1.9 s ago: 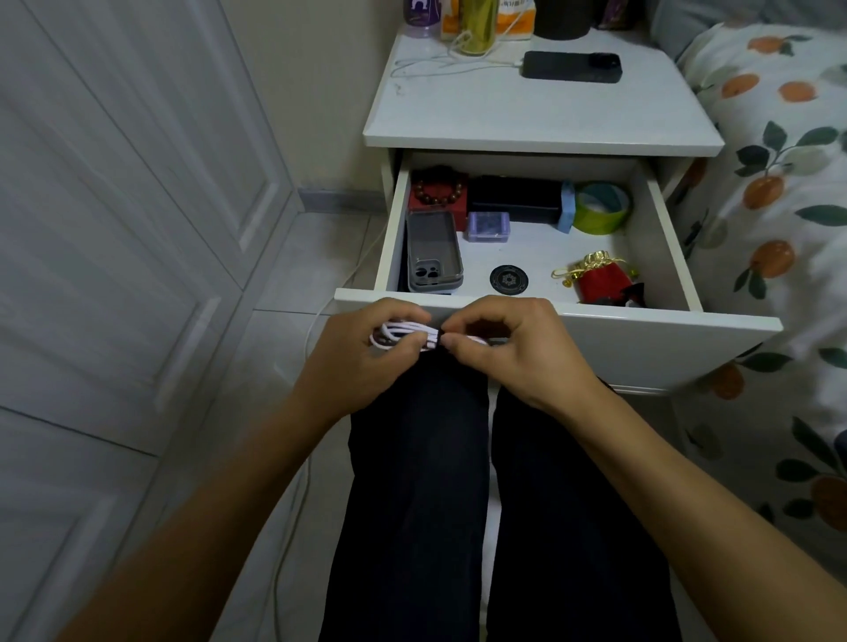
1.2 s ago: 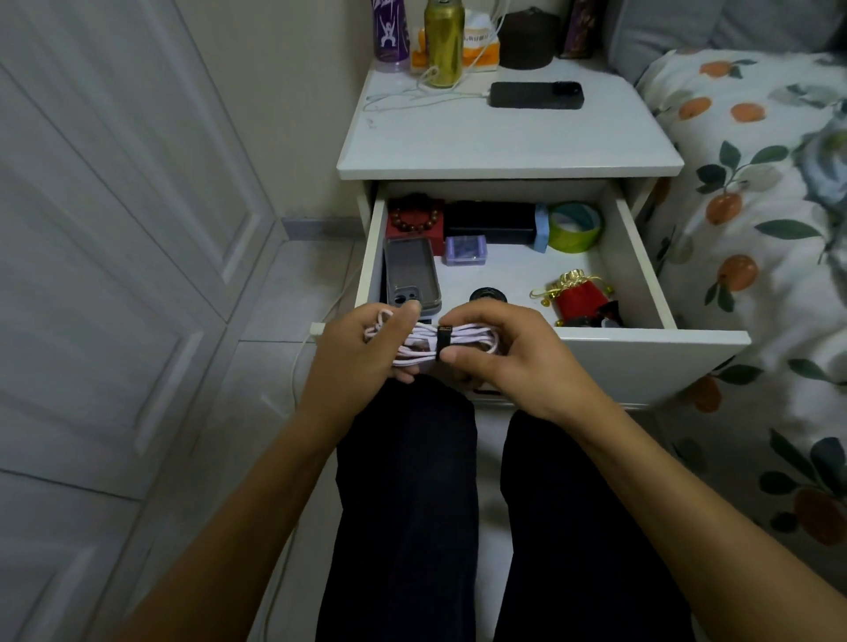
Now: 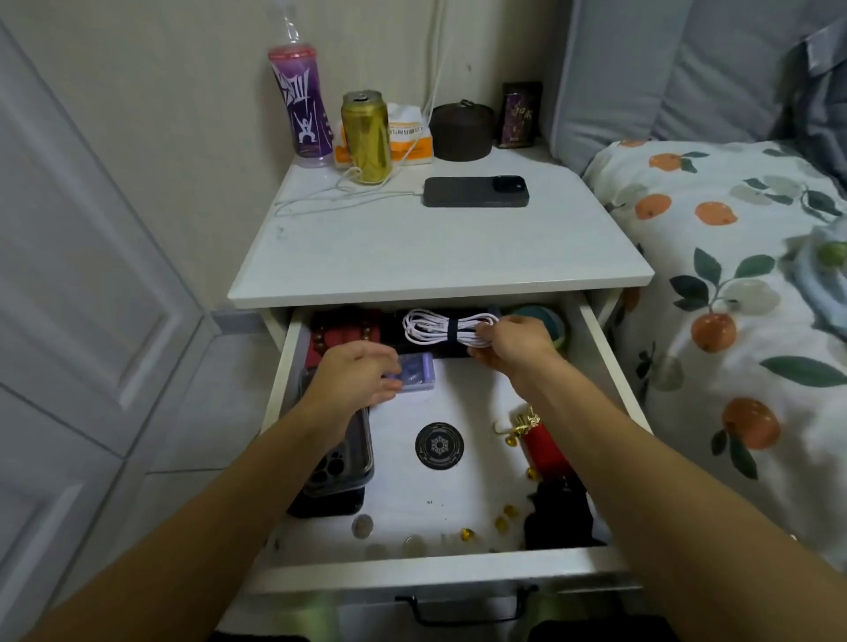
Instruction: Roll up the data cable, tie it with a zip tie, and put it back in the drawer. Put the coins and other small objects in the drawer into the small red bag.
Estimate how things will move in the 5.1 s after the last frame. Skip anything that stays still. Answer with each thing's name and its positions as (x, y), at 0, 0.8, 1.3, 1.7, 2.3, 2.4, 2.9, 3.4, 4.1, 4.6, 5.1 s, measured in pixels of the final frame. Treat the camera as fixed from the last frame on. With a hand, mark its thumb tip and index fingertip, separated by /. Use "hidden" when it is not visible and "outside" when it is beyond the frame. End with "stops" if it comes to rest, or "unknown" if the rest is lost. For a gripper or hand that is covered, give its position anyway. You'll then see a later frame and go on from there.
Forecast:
coiled white data cable: (450, 330) (464, 328) (437, 328) (434, 326) stops
round black patterned disc: (439, 446) (439, 446) (439, 446) (439, 446) (439, 446) (444, 438) (429, 427) (459, 406) (492, 442) (406, 444) (455, 429)
small red bag with gold trim: (543, 447) (543, 447) (543, 447) (543, 447) (543, 447) (543, 447) (543, 447) (543, 447) (543, 447) (543, 447) (523, 447)
left hand: (393, 363)/(401, 359) (409, 321)/(411, 309) (416, 340)/(414, 318) (412, 343)/(412, 310) (438, 456)/(447, 411) (431, 448)/(436, 421) (433, 423)/(430, 417) (382, 449)/(378, 390) (429, 455)/(431, 410) (404, 452)/(390, 456) (459, 437)/(453, 440)
right hand: (480, 329)/(480, 328) (491, 323)/(498, 327) (470, 336)/(475, 328) (475, 344)/(468, 336) (487, 416)/(478, 411) (486, 418)/(477, 413) (478, 414)/(474, 410) (475, 409)/(473, 414) (506, 436)/(502, 439) (481, 504)/(483, 470) (522, 474)/(530, 402)

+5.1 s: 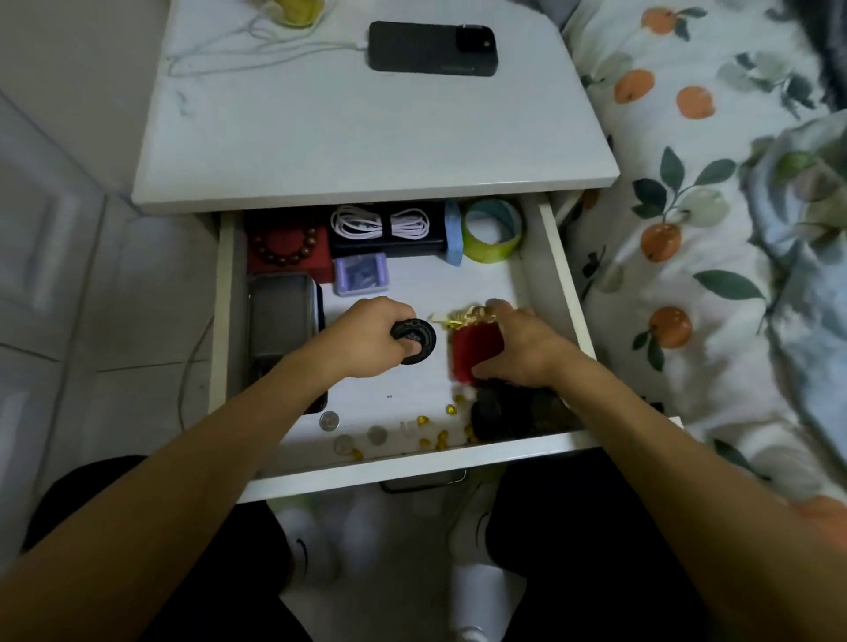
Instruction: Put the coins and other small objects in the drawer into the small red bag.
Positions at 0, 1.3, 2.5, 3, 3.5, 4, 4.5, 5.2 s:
round black patterned disc: (413, 340) (397, 372) (287, 307) (285, 305) (275, 304) stops
small red bag with gold trim: (475, 347) (382, 422) stops
black plastic packet: (510, 398) (427, 334) (387, 382) (387, 382) (387, 382) (416, 352) (417, 383) (417, 383)
black wristwatch: hidden (468, 390) (468, 390) (468, 390) (468, 390) (483, 367) (496, 341) (538, 239)
left hand: (416, 343)/(411, 348) (404, 351)/(397, 355) (271, 293)/(262, 279) (285, 321)/(284, 293) (358, 362)/(366, 327) (387, 351)/(406, 345) (447, 316)/(446, 311) (491, 225)/(486, 217)
right hand: (473, 372)/(484, 304) (484, 370)/(483, 356) (348, 316)/(339, 317) (365, 316)/(357, 320) (457, 336)/(447, 325) (465, 376)/(468, 318) (462, 350)/(478, 292) (561, 274)/(557, 248)

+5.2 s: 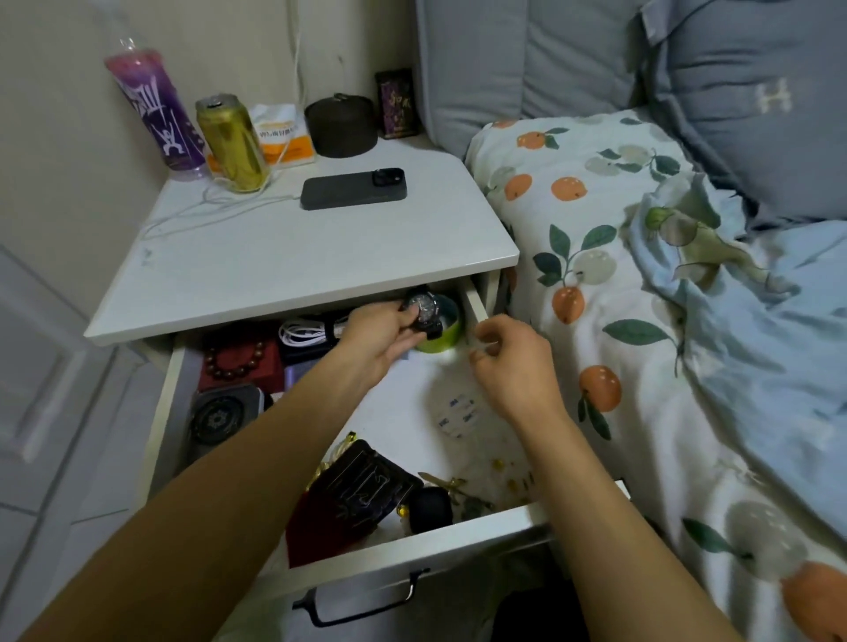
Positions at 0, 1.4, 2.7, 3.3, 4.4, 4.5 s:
black wristwatch: (423, 312) (445, 312) (440, 311) (440, 310) (431, 316) (431, 316)
left hand: (418, 314)/(415, 308) (425, 298)/(429, 304) (458, 331)/(437, 298) (442, 323)/(419, 302) (359, 463)/(353, 431) (363, 496)/(355, 417)
right hand: (481, 347)/(476, 324) (471, 338)/(473, 330) (480, 342)/(472, 326) (476, 348)/(467, 331) (405, 430)/(398, 409) (396, 444)/(387, 419)

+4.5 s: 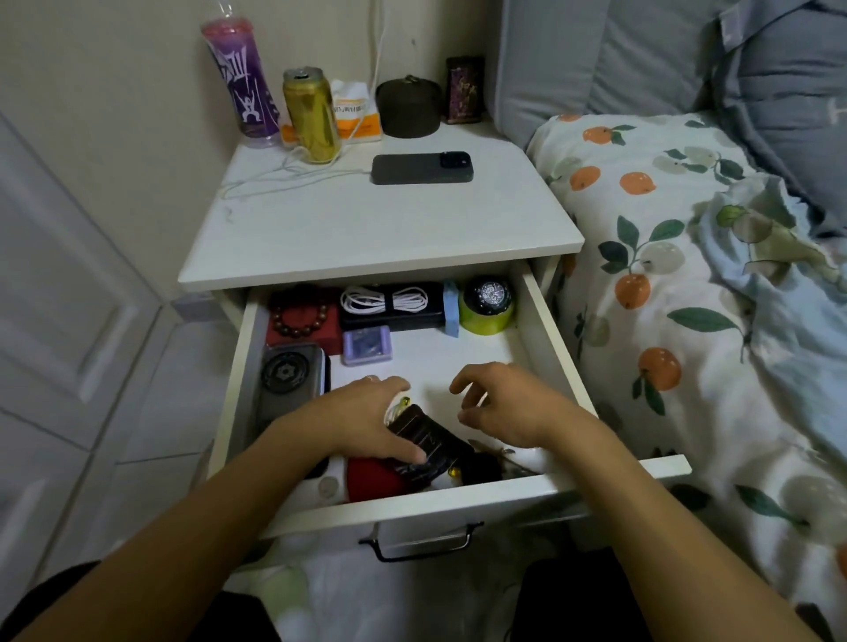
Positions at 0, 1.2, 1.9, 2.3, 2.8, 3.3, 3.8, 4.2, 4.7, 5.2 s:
small red bag with gold trim: (373, 478) (373, 478) (373, 478) (373, 478) (373, 478) (373, 478) (389, 417) (400, 436) (407, 459) (407, 459)
black plastic packet: (423, 446) (427, 354) (435, 365) (417, 354) (427, 355) (418, 355) stops
black earbud case: (482, 469) (482, 469) (482, 469) (482, 469) (482, 469) (482, 469) (482, 469) (482, 471) (471, 373) (475, 347)
left hand: (424, 452)/(412, 383) (390, 384)/(389, 388) (371, 396)/(396, 378) (395, 378)/(410, 357) (413, 378)/(435, 355) (420, 402)/(429, 385) (398, 413)/(386, 416) (410, 430)/(412, 426) (462, 371)/(462, 356) (475, 342)/(462, 341)
right hand: (457, 408)/(447, 386) (434, 349)/(440, 355) (463, 380)/(434, 357) (452, 394)/(422, 373) (469, 384)/(443, 373) (468, 412)/(458, 402) (471, 437)/(459, 424) (478, 486)/(475, 460) (480, 374)/(469, 377) (506, 372)/(507, 377)

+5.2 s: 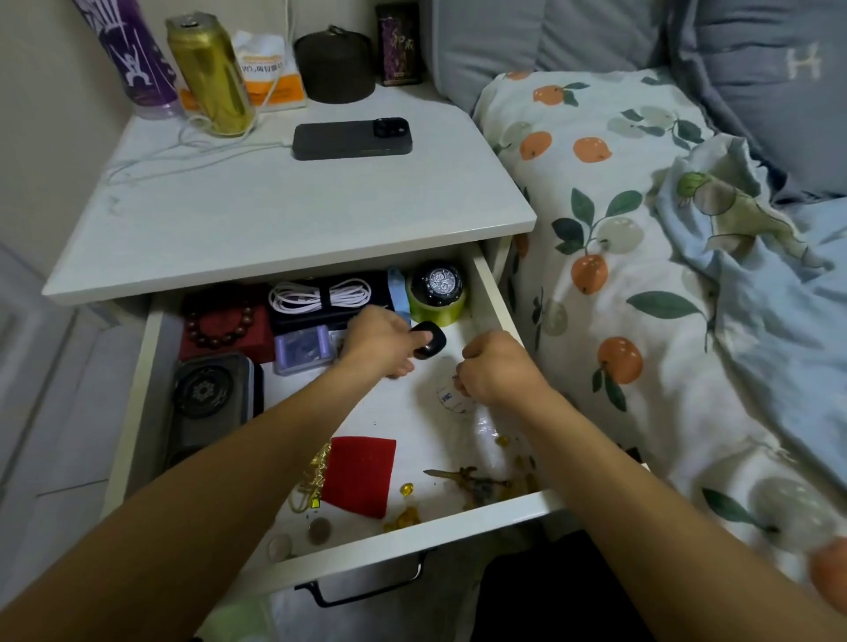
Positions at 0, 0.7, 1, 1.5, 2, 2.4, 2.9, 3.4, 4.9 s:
small red bag with gold trim: (353, 475) (353, 475) (353, 475) (353, 475) (353, 475) (353, 475) (353, 475) (353, 475) (336, 425)
round white adhesive pad: (454, 394) (454, 394) (454, 394) (437, 410) (322, 394) (161, 376) hidden hidden hidden
small sword-shaped metal trinket: (466, 479) (466, 479) (466, 479) (466, 479) (466, 479) hidden hidden hidden (415, 430)
left hand: (426, 336)/(413, 336) (433, 345)/(434, 316) (405, 382)/(408, 375) (374, 416)/(386, 411) (249, 416)/(251, 403) (160, 456)/(157, 437) (157, 456)/(155, 429) (148, 438)/(153, 414) (334, 417)/(336, 411)
right hand: (460, 369)/(462, 374) (470, 367)/(466, 358) (464, 378)/(452, 357) (440, 427)/(444, 375) (339, 392)/(334, 396) (201, 381)/(186, 369) (218, 409)/(213, 378) (234, 393)/(237, 383) (421, 433)/(421, 416)

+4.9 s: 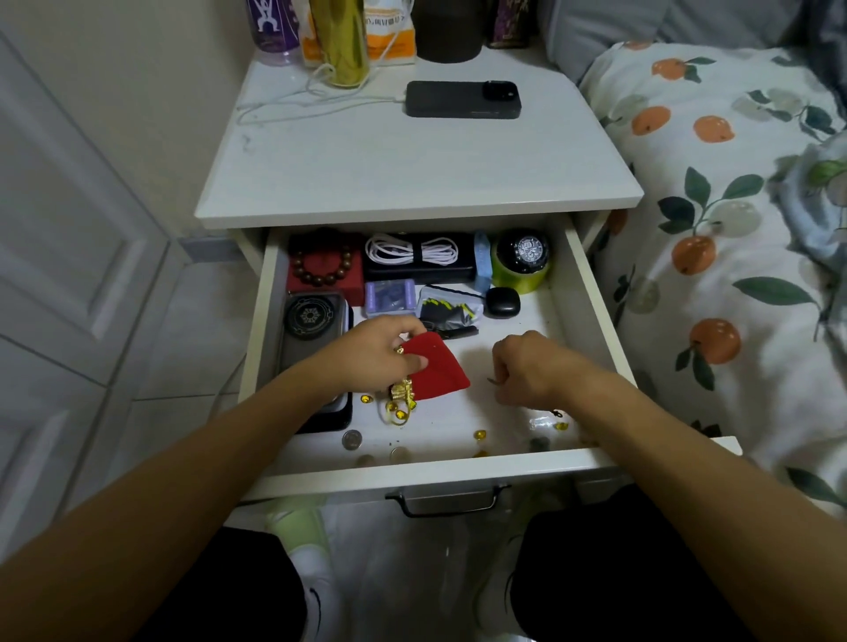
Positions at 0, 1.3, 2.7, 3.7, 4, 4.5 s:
small red bag with gold trim: (427, 367) (433, 327) (358, 341) (344, 339) (360, 349) (370, 350)
left hand: (427, 359)/(429, 354) (433, 310)/(437, 316) (344, 321)/(339, 344) (327, 322)/(329, 343) (345, 331)/(344, 351) (360, 333)/(357, 350)
right hand: (499, 387)/(498, 373) (439, 330)/(434, 332) (431, 353)/(423, 361) (390, 407)/(387, 396) (399, 420)/(394, 417) (414, 390)/(412, 391)

